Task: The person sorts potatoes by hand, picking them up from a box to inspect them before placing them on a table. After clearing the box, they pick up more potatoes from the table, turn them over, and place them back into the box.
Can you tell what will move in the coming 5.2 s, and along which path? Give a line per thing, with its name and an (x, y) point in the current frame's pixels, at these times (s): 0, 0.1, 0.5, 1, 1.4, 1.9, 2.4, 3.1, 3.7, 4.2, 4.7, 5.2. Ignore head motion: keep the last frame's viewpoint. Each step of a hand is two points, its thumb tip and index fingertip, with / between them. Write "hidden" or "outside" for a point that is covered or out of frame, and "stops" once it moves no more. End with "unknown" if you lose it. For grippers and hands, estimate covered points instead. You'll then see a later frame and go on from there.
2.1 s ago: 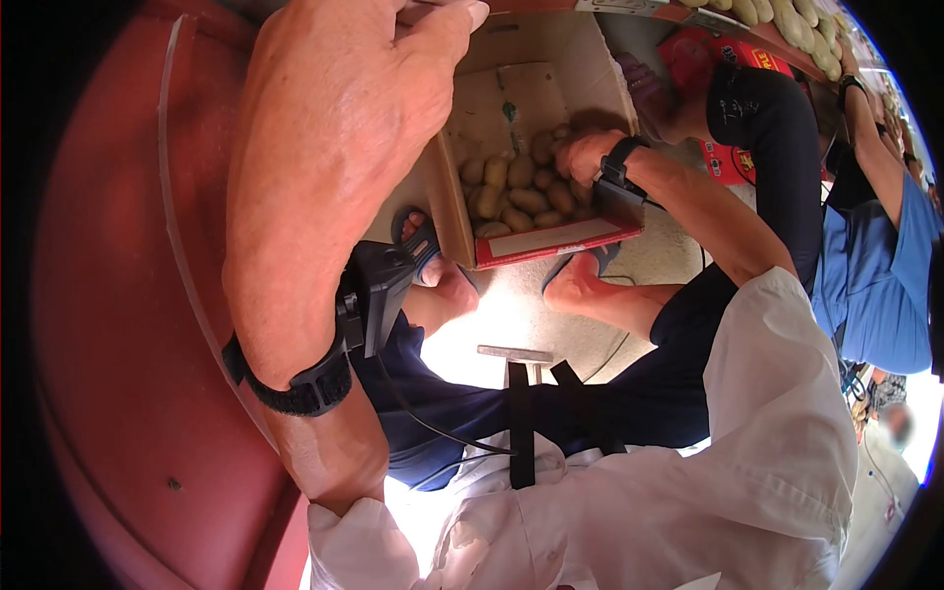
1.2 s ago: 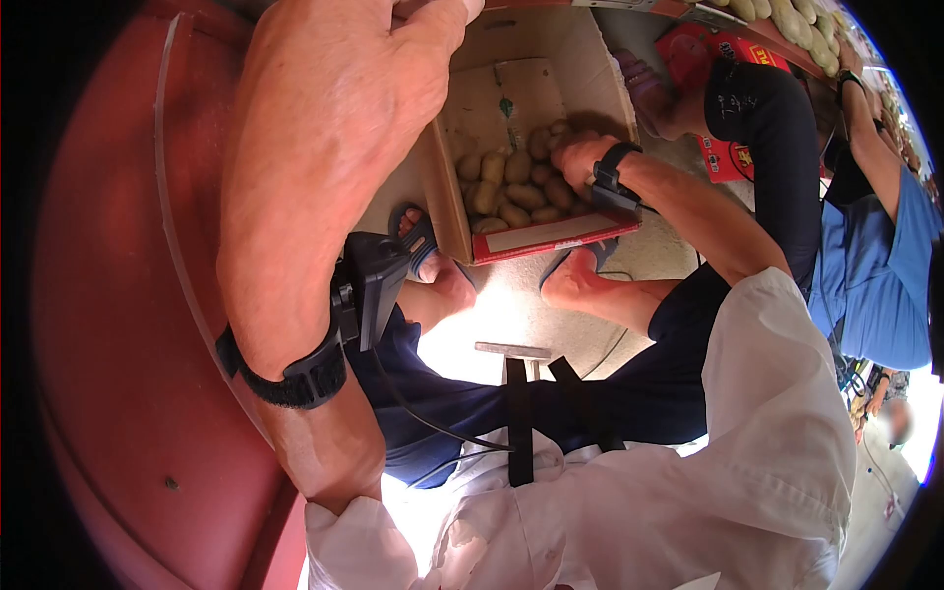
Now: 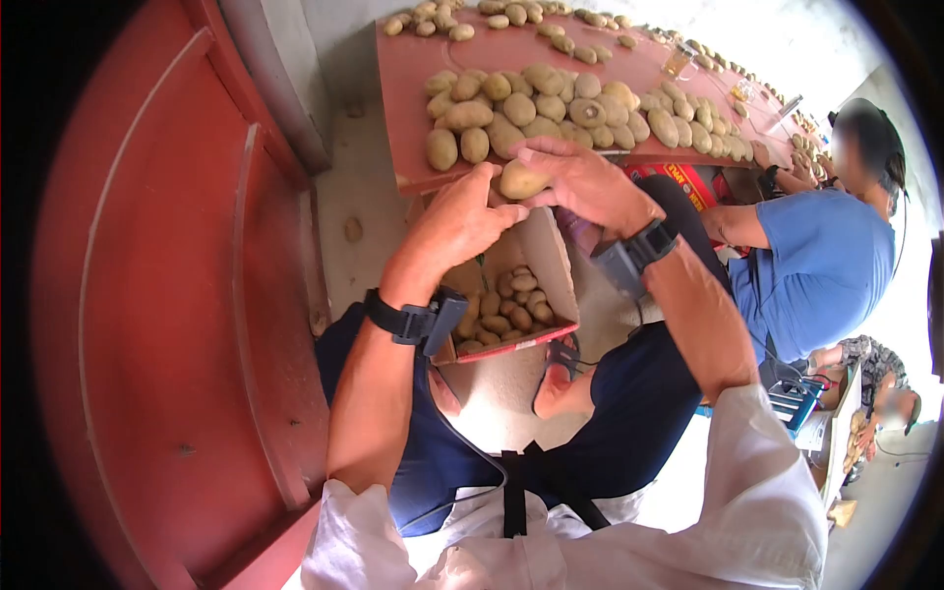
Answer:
smooth yellow oval potato: (522, 180) (519, 172) (517, 182) (606, 145) (623, 127) (621, 126) (618, 147) (604, 185) (598, 198) (598, 199) stops
oblong tan potato: (468, 115) (468, 115) (468, 115) (468, 115) (468, 115) (477, 110) (474, 97) (506, 251) (500, 256) (503, 246) (500, 237) (496, 234)
left hand: (512, 210)/(496, 174) (519, 199)/(502, 168) (495, 191)/(499, 158) (430, 121)/(431, 107) (458, 107)/(450, 96) (481, 117)/(474, 94) (479, 76)/(492, 89) (520, 258)/(517, 256) (513, 267)/(510, 258) (515, 255)/(515, 247) (515, 245)/(514, 237) (513, 242)/(508, 233)
right hand: (531, 144)/(509, 154) (529, 145)/(509, 151) (524, 191)/(508, 174) (606, 140)/(594, 136) (642, 109)/(616, 118) (640, 108)/(617, 117) (632, 125)/(607, 130) (605, 173)/(586, 166) (594, 192)/(574, 176) (592, 194)/(576, 178) (590, 196)/(576, 182) (591, 202)/(578, 193)

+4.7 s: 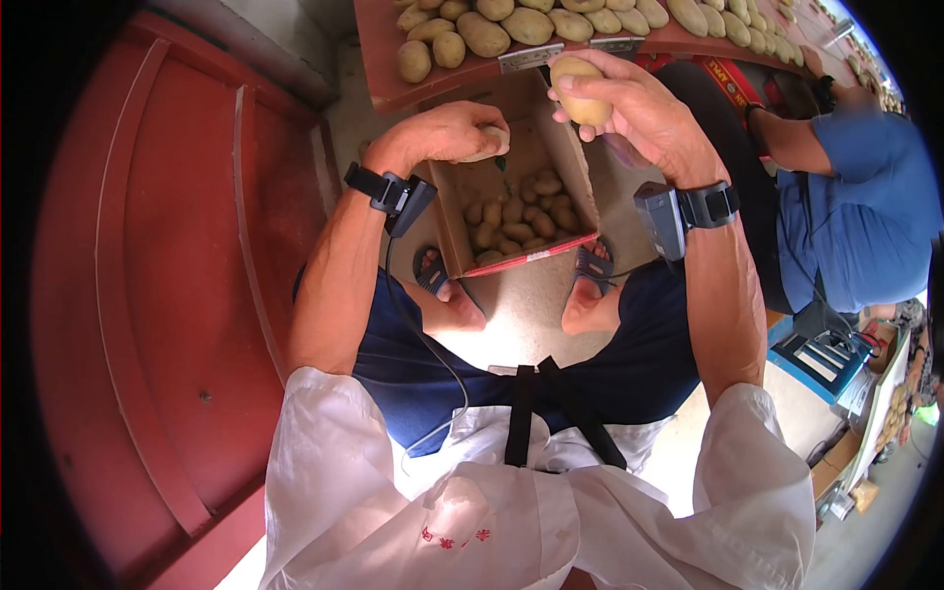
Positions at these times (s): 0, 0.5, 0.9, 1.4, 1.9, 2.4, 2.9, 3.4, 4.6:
smooth yellow oval potato: (581, 90) (583, 96) (584, 102) (584, 130) (580, 148) (560, 174) hidden hidden hidden
oblong tan potato: (487, 142) (481, 139) (477, 139) (488, 201) (486, 185) hidden hidden hidden hidden
plump oval tan potato: (415, 60) (415, 60) (415, 60) (415, 60) (415, 60) (415, 60) (415, 60) (413, 59) (460, 134)
left hand: (499, 149)/(502, 140) (496, 147)/(494, 136) (493, 146)/(490, 138) (488, 217)/(495, 208) (473, 198)/(488, 180) (451, 151)/(449, 137) (428, 103)/(426, 103) (399, 67)/(386, 44) (464, 116)/(461, 124)
right hand: (564, 84)/(554, 70) (568, 91)/(558, 83) (569, 95)/(561, 93) (565, 121)/(560, 125) (563, 144)/(558, 141) (540, 175)/(544, 173) (542, 115)/(553, 100) (541, 75)/(546, 66) (547, 65)/(534, 54)

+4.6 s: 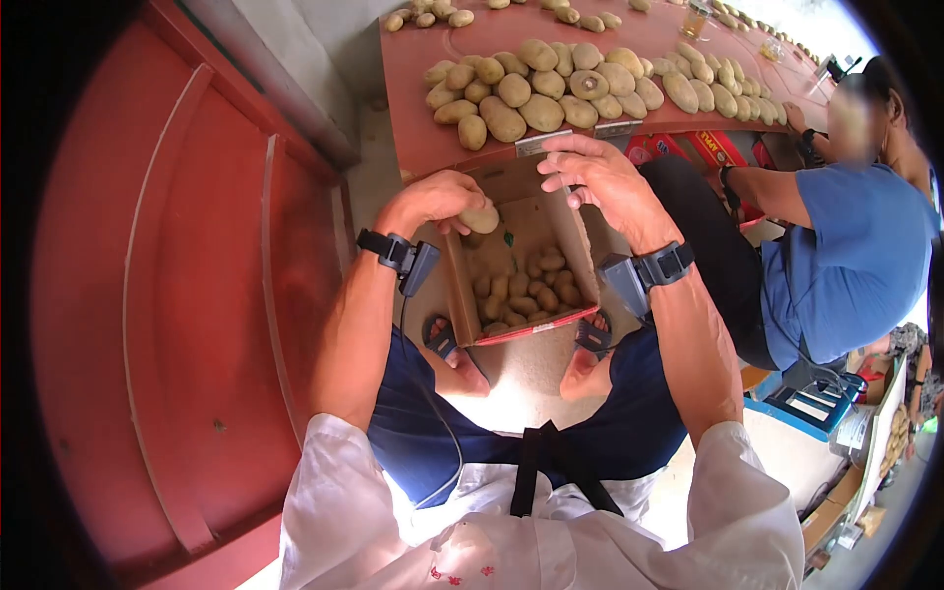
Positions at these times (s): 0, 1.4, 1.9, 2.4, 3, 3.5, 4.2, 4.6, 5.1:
small oval tan potato: (472, 131) (509, 175) (530, 210) (524, 239) stops
left hand: (484, 202)/(480, 207) (501, 173)/(514, 162) (497, 174)/(501, 171) (464, 142)/(469, 139) (415, 109)/(424, 103) (440, 102)/(447, 95) (498, 145)/(525, 149) (485, 143)/(510, 140) (470, 138)/(496, 141)
right hand: (558, 162)/(547, 149) (539, 174)/(530, 170) (524, 205)/(525, 207) (551, 184)/(562, 176) (575, 148)/(570, 142) (631, 97)/(601, 95) (505, 164)/(491, 168) (491, 167)/(481, 175) (475, 168)/(463, 172)

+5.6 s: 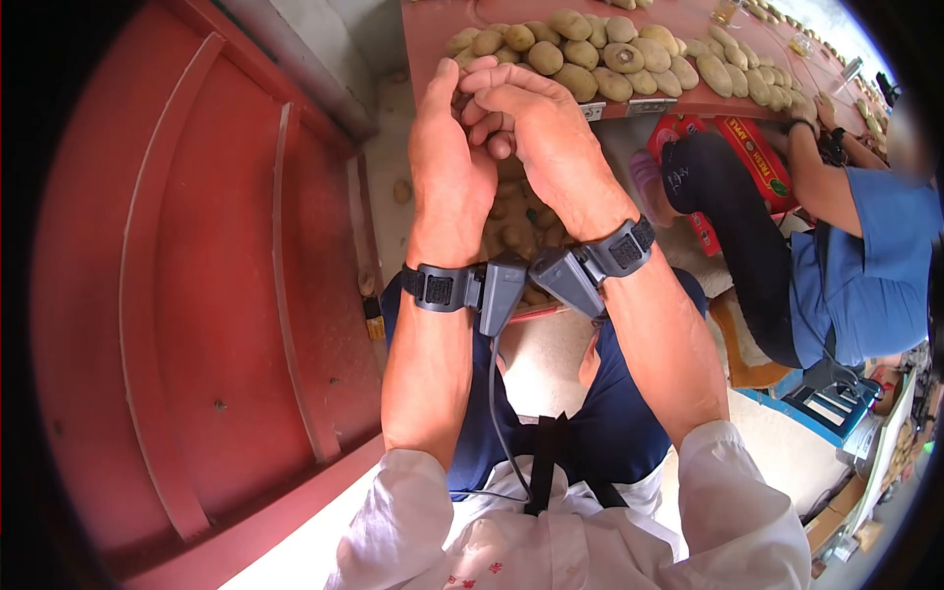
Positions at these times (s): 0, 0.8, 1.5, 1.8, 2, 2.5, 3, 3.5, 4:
large speckled potato: (571, 24) (571, 24) (571, 24) (571, 24) (571, 24) (564, 21) (561, 18) (482, 104) (442, 108)
left hand: (444, 69)/(489, 69) (466, 66)/(498, 70) (469, 80)/(498, 77) (387, 97)/(403, 89) (390, 91)/(404, 85) (456, 84)/(466, 75) (443, 82)/(455, 73) (455, 81)/(482, 78) (413, 79)/(428, 80)
right hand: (487, 97)/(467, 95) (481, 108)/(461, 98) (484, 113)/(467, 114) (589, 90)/(578, 78) (617, 86)/(613, 74) (580, 27)/(578, 4) (561, 26)/(557, 2) (475, 100)/(475, 82) (560, 67)/(568, 52)

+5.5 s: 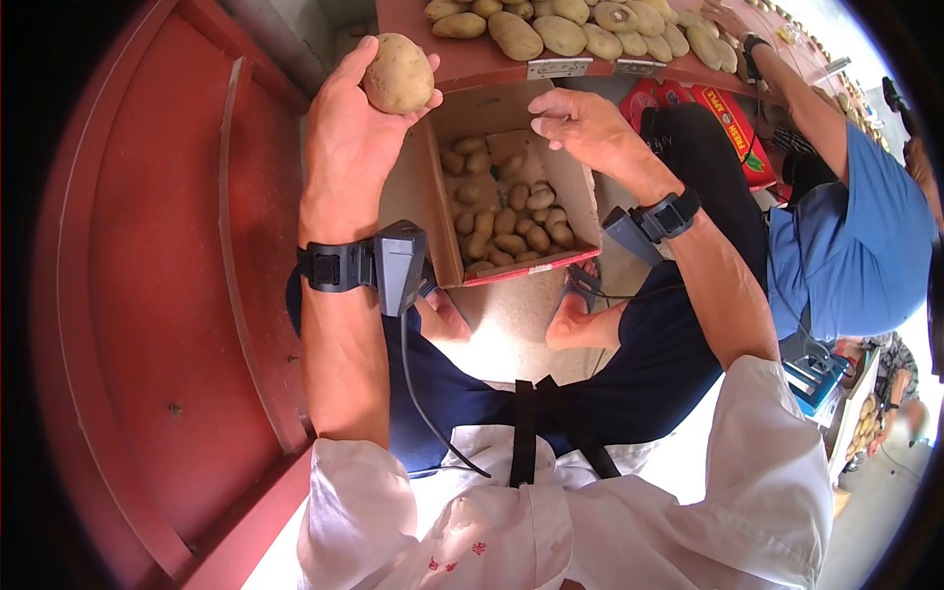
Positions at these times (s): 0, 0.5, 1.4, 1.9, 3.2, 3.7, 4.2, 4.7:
large speckled potato: (395, 74) (436, 99) (473, 156) hidden hidden hidden hidden hidden
left hand: (369, 42)/(392, 42) (430, 71)/(441, 65) (473, 155)/(452, 127) (507, 251)/(496, 225) (376, 224)/(375, 196) (369, 237)/(375, 206) (350, 242)/(362, 211) (756, 298)/(735, 225)
right hand: (538, 125)/(537, 111) (547, 123)/(541, 116) (566, 122)/(558, 113) (637, 102)/(617, 94) (836, 131)/(815, 102) unknown

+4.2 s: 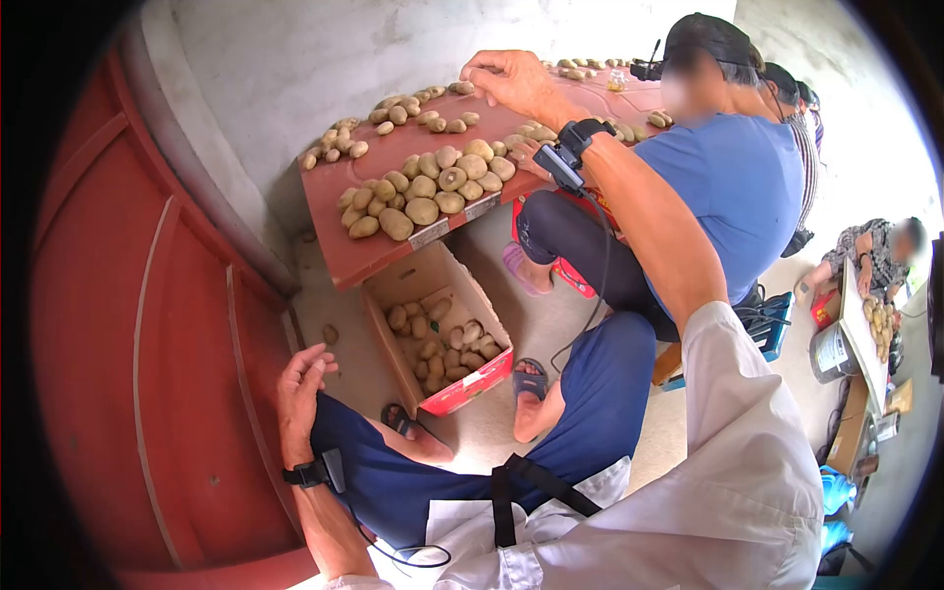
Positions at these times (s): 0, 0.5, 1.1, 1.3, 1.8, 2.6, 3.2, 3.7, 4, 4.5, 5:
left hand: (320, 362)/(324, 347) (546, 301)/(532, 271) (595, 235)/(611, 222) (630, 295)/(636, 274) (598, 364)/(612, 367) (553, 369)/(565, 368) (402, 324)/(420, 322) (288, 327)/(304, 322) (284, 309)/(301, 302) (288, 212)/(302, 201) (286, 220)/(298, 209)
right hand: (469, 75)/(467, 80) (385, 136)/(383, 135) (363, 195)/(365, 195) (376, 202)/(376, 206) (318, 260)/(318, 270) (377, 222)/(371, 229) (410, 180)/(401, 188) (492, 132)/(479, 128) (501, 125)/(488, 122) (500, 129)/(488, 129) (483, 130)/(473, 132)

